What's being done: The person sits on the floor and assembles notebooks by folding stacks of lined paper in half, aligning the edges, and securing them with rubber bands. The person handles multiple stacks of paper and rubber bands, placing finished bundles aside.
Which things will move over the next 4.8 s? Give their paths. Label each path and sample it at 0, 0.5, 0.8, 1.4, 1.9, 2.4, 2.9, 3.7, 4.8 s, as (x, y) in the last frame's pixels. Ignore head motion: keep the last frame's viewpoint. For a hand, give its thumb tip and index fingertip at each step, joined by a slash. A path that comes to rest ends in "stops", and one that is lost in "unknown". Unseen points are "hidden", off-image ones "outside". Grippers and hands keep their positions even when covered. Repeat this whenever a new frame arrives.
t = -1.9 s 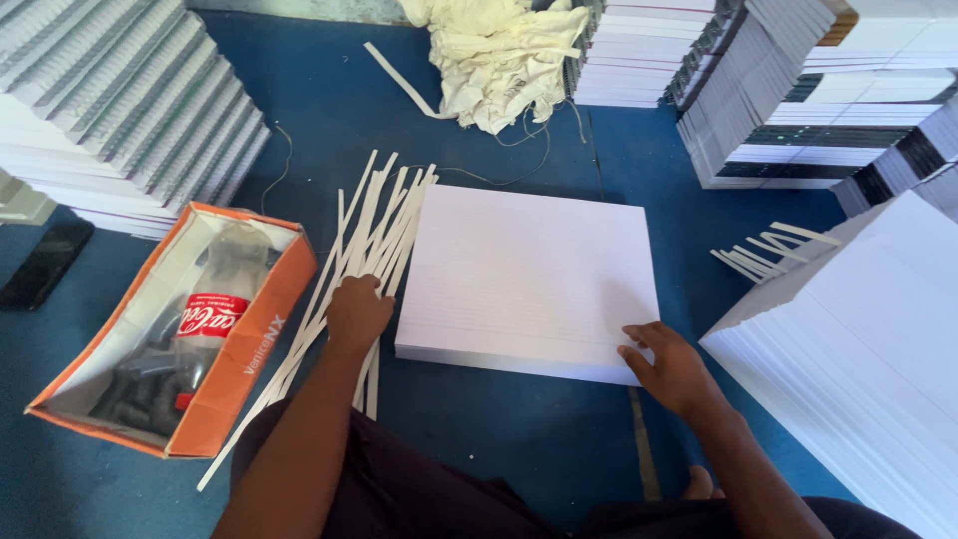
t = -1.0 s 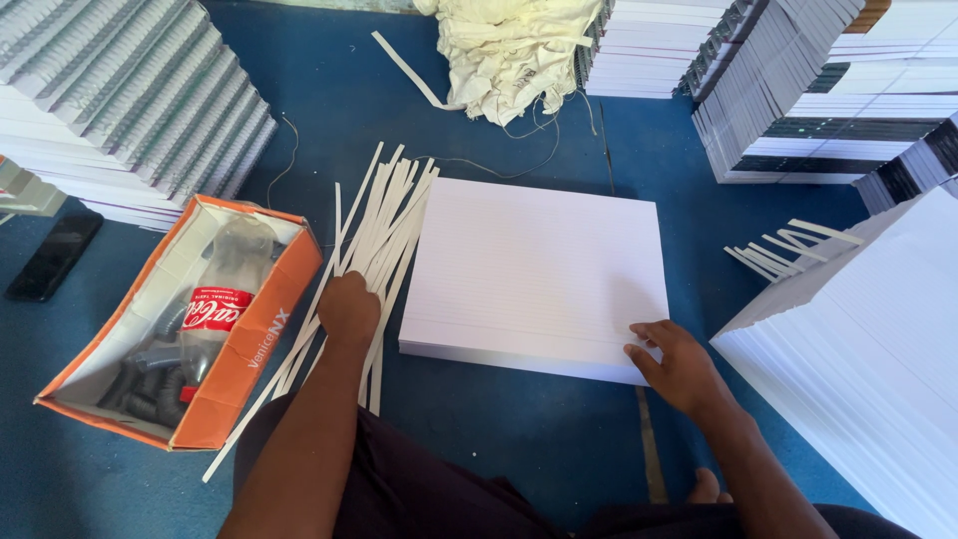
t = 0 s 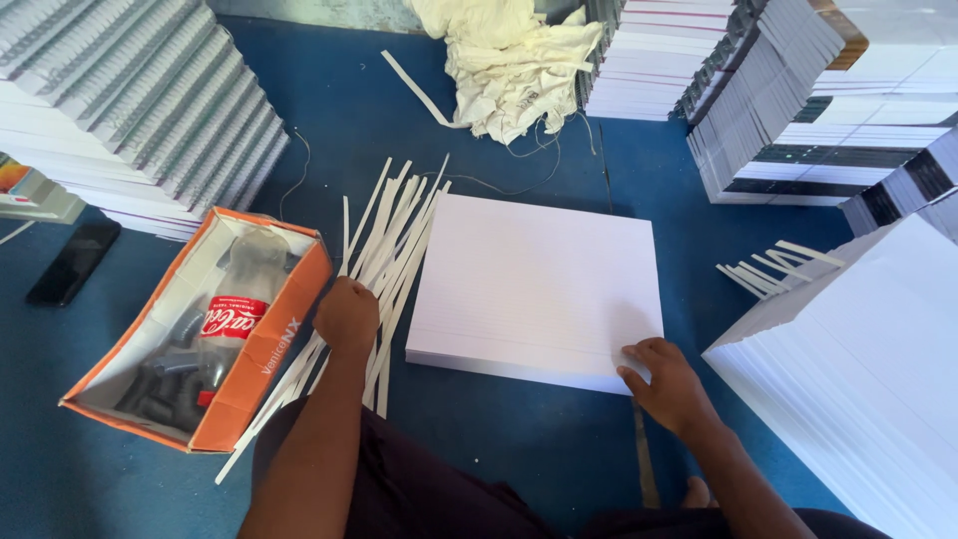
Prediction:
long white paper strip: (364, 280) (364, 269) (429, 226) (731, 218) (956, 275) outside outside outside outside
left hand: (359, 291)/(359, 293) (383, 256)/(381, 253) (437, 225)/(440, 223) (652, 223)/(651, 222) (767, 265)/(784, 248) (881, 255)/(890, 261) (934, 277)/(956, 283) (902, 265)/(917, 278) (911, 264)/(906, 251)
right hand: (624, 368)/(628, 350) (626, 366)/(629, 350) (616, 323)/(615, 311) (772, 208)/(746, 217) outside/(945, 291) outside outside outside outside

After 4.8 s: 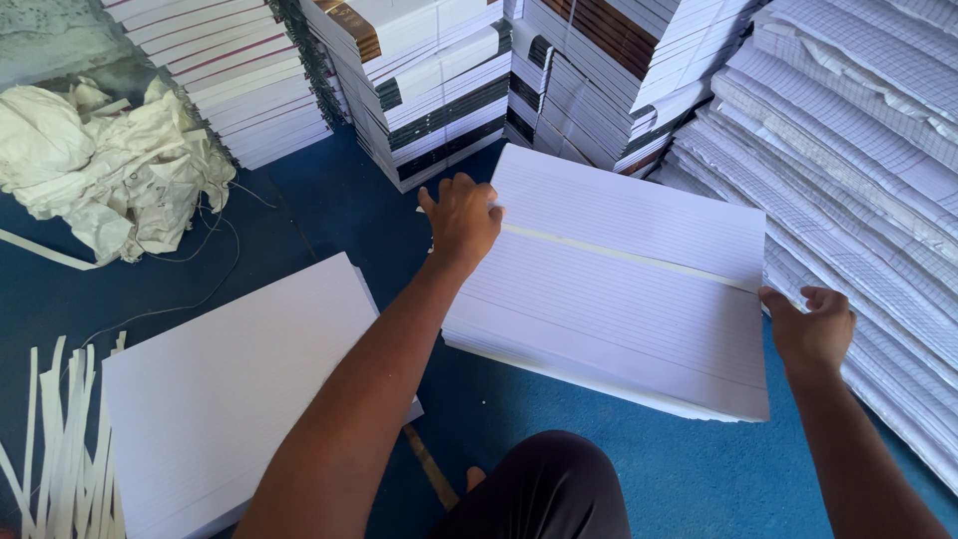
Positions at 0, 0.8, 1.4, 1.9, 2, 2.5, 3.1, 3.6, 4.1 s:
long white paper strip: (620, 256) (623, 254) (621, 248) (620, 247) (619, 247) (618, 250) (583, 267) stops
left hand: (498, 210)/(491, 200) (508, 220)/(477, 205) (500, 211)/(490, 217) (500, 211)/(495, 218) (501, 211)/(492, 217) (481, 198)/(456, 193) (383, 248)/(370, 239) (354, 374)/(351, 358) (363, 444)/(364, 411)
right hand: (761, 295)/(809, 298) (763, 297)/(777, 311) (761, 290)/(769, 307) (750, 288)/(762, 309) (750, 288)/(763, 307) (773, 272)/(775, 300) (696, 237)/(705, 257) (405, 351)/(411, 351) (388, 382)/(403, 392)

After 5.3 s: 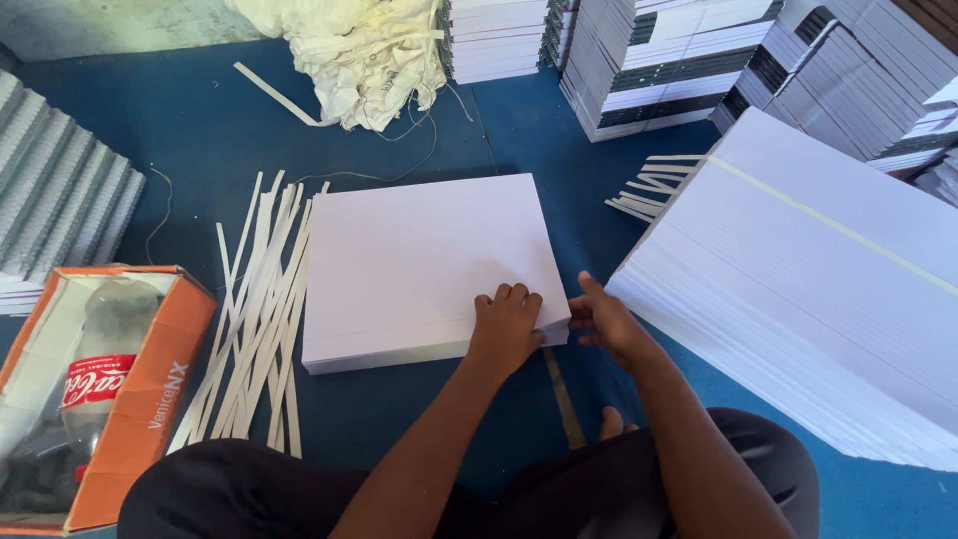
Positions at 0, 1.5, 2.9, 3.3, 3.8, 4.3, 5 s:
left hand: (538, 341)/(535, 307) (539, 280)/(536, 297) (512, 234)/(517, 229) (485, 225)/(500, 229) (458, 214)/(488, 221) (445, 211)/(477, 213) (456, 197)/(479, 209)
right hand: (584, 273)/(571, 303) (587, 267)/(570, 298) (560, 303)/(565, 336) (537, 291)/(557, 317) (520, 325)/(534, 329) (528, 334)/(536, 337) (532, 330)/(547, 333)

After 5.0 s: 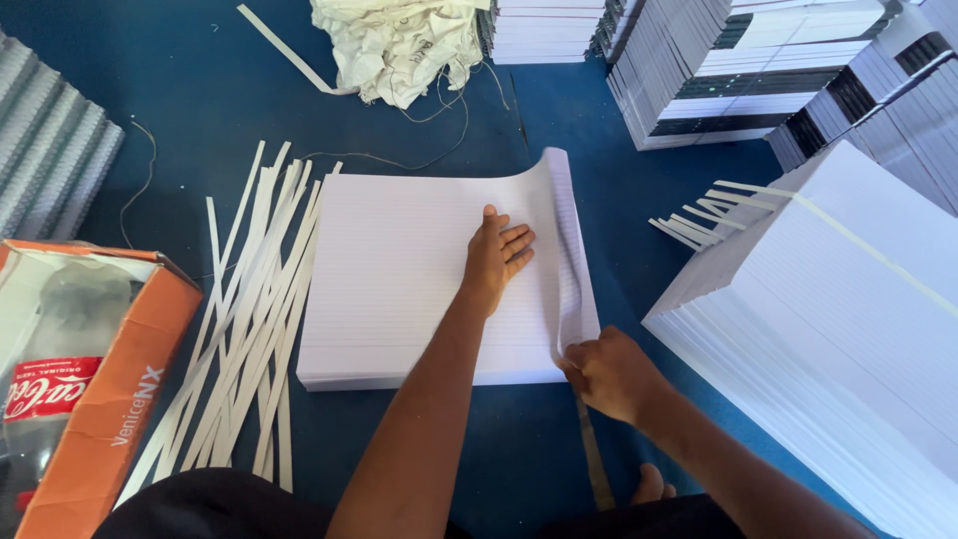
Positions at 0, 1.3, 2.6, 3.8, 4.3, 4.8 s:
left hand: (488, 208)/(508, 221) (484, 207)/(512, 220) (523, 223)/(521, 224) (520, 220)/(525, 224) (517, 211)/(524, 224) (505, 200)/(515, 216)
right hand: (561, 369)/(576, 373) (562, 371)/(563, 372) (564, 379)/(572, 381) (589, 344)/(598, 380) (565, 355)/(577, 366) (566, 373)/(565, 376)

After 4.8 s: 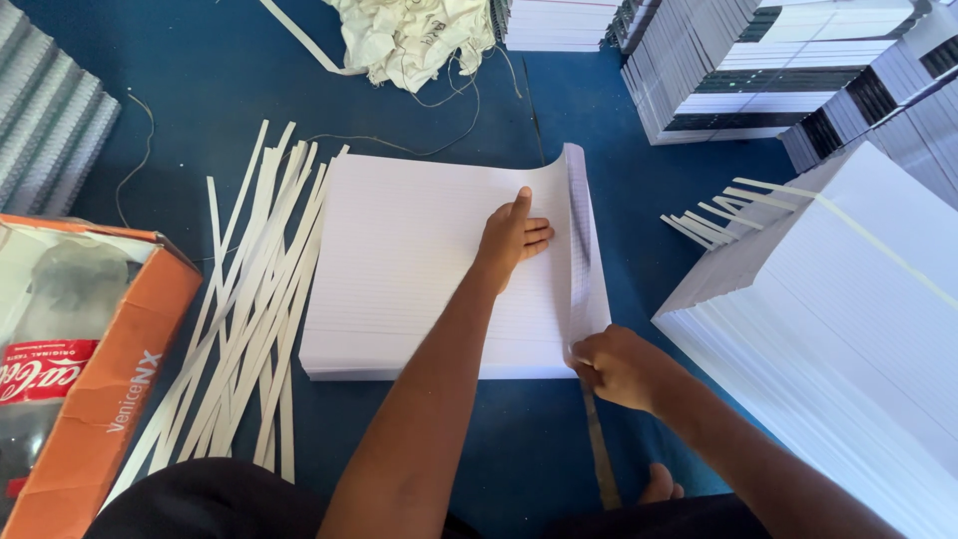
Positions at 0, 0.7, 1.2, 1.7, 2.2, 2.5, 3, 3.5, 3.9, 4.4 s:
left hand: (525, 190)/(531, 207) (570, 219)/(538, 205) (574, 230)/(538, 202) (573, 230)/(541, 206) (563, 232)/(562, 243) (559, 232)/(552, 224) (572, 232)/(565, 224) (563, 235)/(566, 236) (563, 235)/(558, 246) (570, 235)/(565, 249)

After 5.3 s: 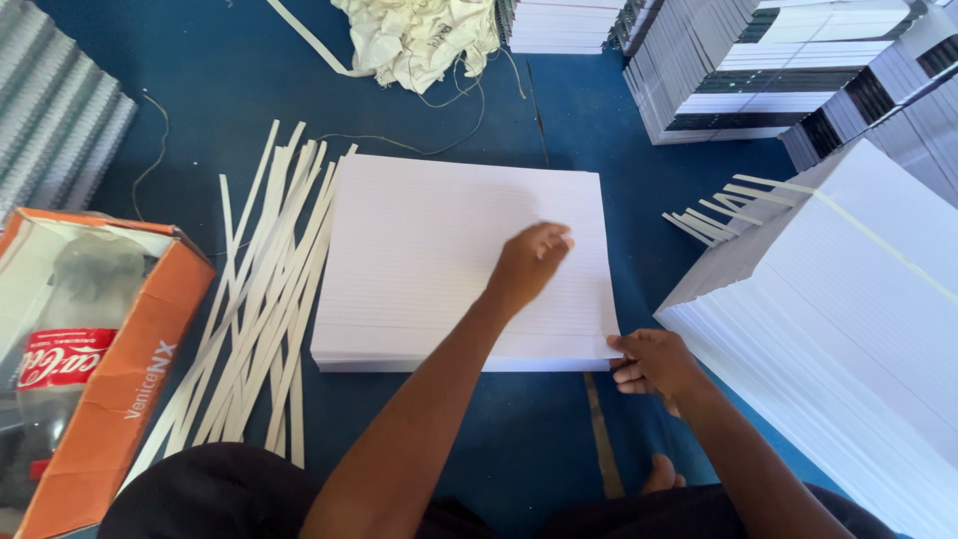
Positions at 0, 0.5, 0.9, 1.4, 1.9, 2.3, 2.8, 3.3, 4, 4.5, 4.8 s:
left hand: (572, 243)/(570, 230) (589, 375)/(613, 333) (594, 366)/(596, 326) (590, 348)/(593, 319) (606, 281)/(604, 257) (557, 234)/(560, 241) (527, 221)/(549, 232) (510, 199)/(522, 207) (573, 221)/(530, 202) stops
right hand: (609, 337)/(613, 356) (617, 336)/(615, 351) (617, 333)/(617, 336) (614, 334)/(613, 366) (610, 336)/(618, 369) (606, 321)/(618, 340) (586, 361)/(590, 357) (586, 357)/(586, 365) (591, 362)/(588, 362) stops

